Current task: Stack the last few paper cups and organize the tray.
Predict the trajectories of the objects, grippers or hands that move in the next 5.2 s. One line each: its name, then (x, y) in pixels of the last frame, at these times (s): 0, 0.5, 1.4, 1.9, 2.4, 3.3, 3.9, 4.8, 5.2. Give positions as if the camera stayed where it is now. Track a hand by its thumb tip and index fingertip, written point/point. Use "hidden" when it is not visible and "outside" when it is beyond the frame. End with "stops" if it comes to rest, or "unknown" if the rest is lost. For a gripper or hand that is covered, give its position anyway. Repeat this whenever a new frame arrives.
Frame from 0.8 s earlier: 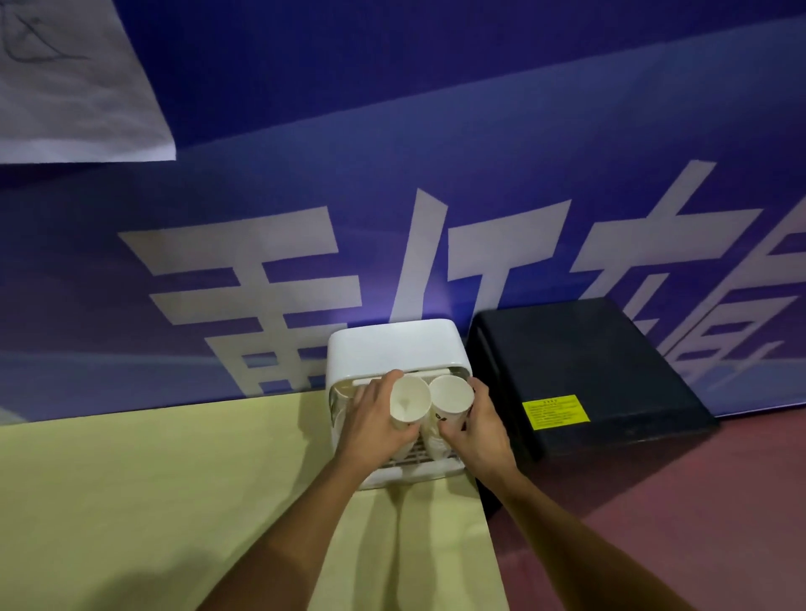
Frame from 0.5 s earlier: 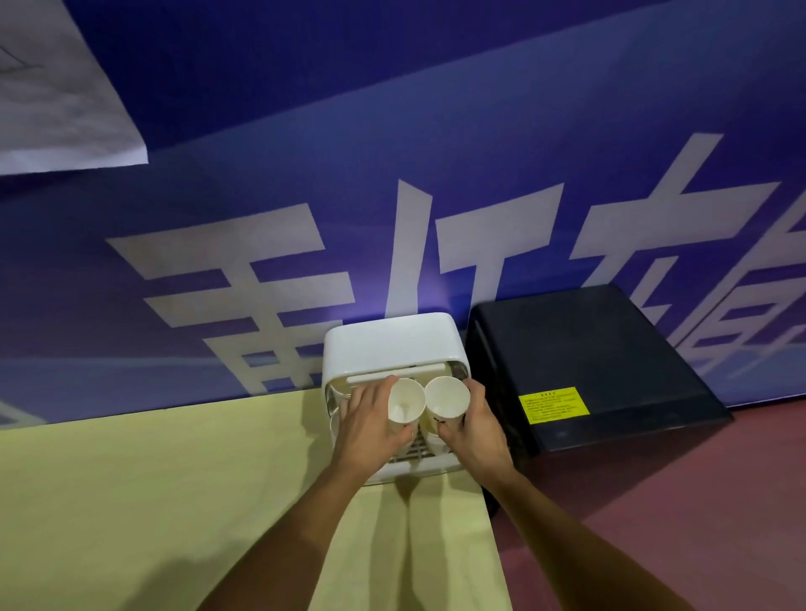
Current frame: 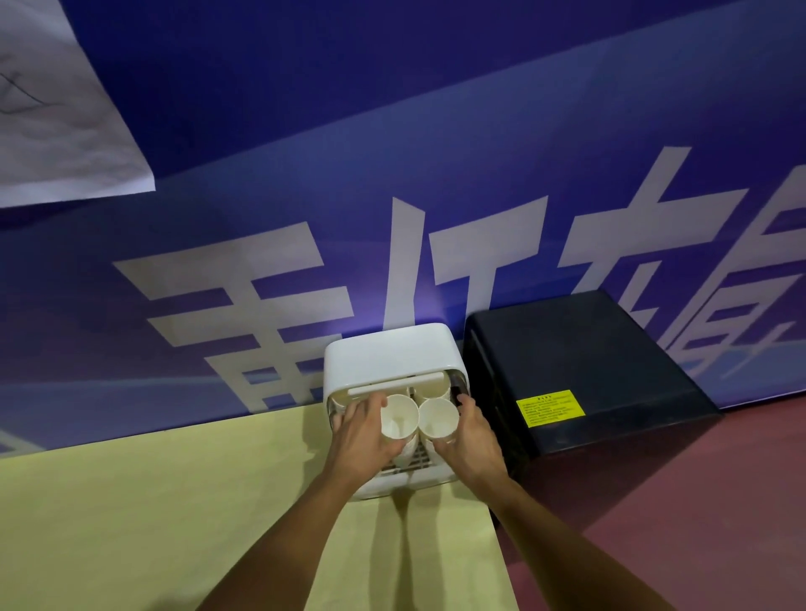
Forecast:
white paper cup: (437, 423) (424, 427) (395, 438) stops
clear lid with white handle: (395, 384) (395, 384) (390, 385) (392, 384) (392, 391) (393, 401) (394, 409) stops
left hand: (407, 437)/(387, 404) (396, 441)/(389, 404) (377, 462)/(343, 426) (381, 452)/(352, 419) (367, 462)/(340, 436) (380, 475)/(378, 451) (375, 480)/(377, 454) (369, 479)/(366, 461) (364, 476)/(367, 449)
right hand: (430, 441)/(455, 401) (425, 426)/(427, 407) (415, 383)/(410, 371) (409, 381)/(410, 369) (407, 388)/(409, 376) (406, 403)/(409, 395) (407, 412)/(413, 406) (366, 445)/(383, 417) (366, 444)/(381, 420)

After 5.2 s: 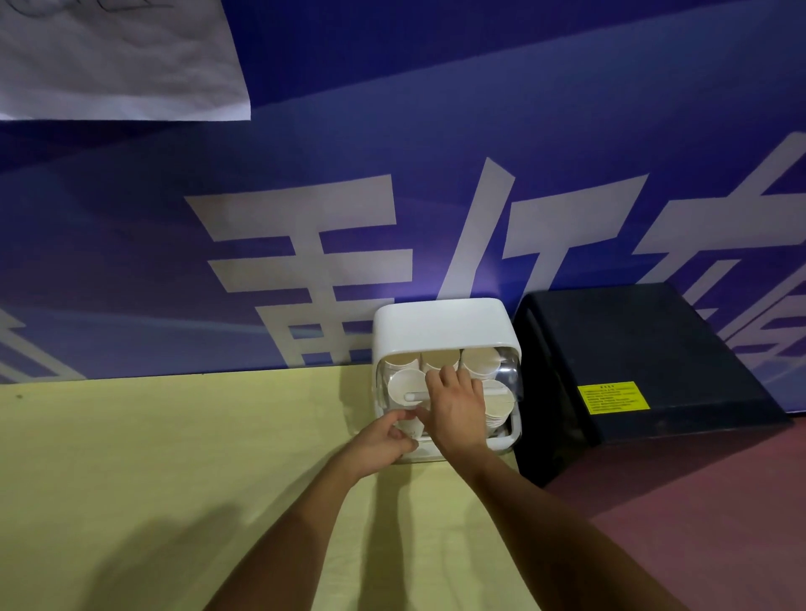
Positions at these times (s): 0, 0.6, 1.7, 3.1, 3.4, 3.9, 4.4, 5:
clear lid with white handle: (447, 382) (449, 389) (448, 387) (452, 392) (450, 396) stops
left hand: (415, 441)/(417, 416) (399, 412)/(404, 410) (399, 404)/(413, 400) (402, 412)/(415, 408) (404, 423)/(418, 418) (402, 418)/(418, 417) (405, 396)/(418, 370) (413, 397)/(419, 362)
right hand: (417, 410)/(433, 389) (419, 415)/(433, 396) (431, 425)/(434, 407) (428, 451)/(415, 437) (440, 449)/(444, 457) (466, 386)/(457, 367) (463, 394)/(456, 351) (462, 402)/(456, 369)

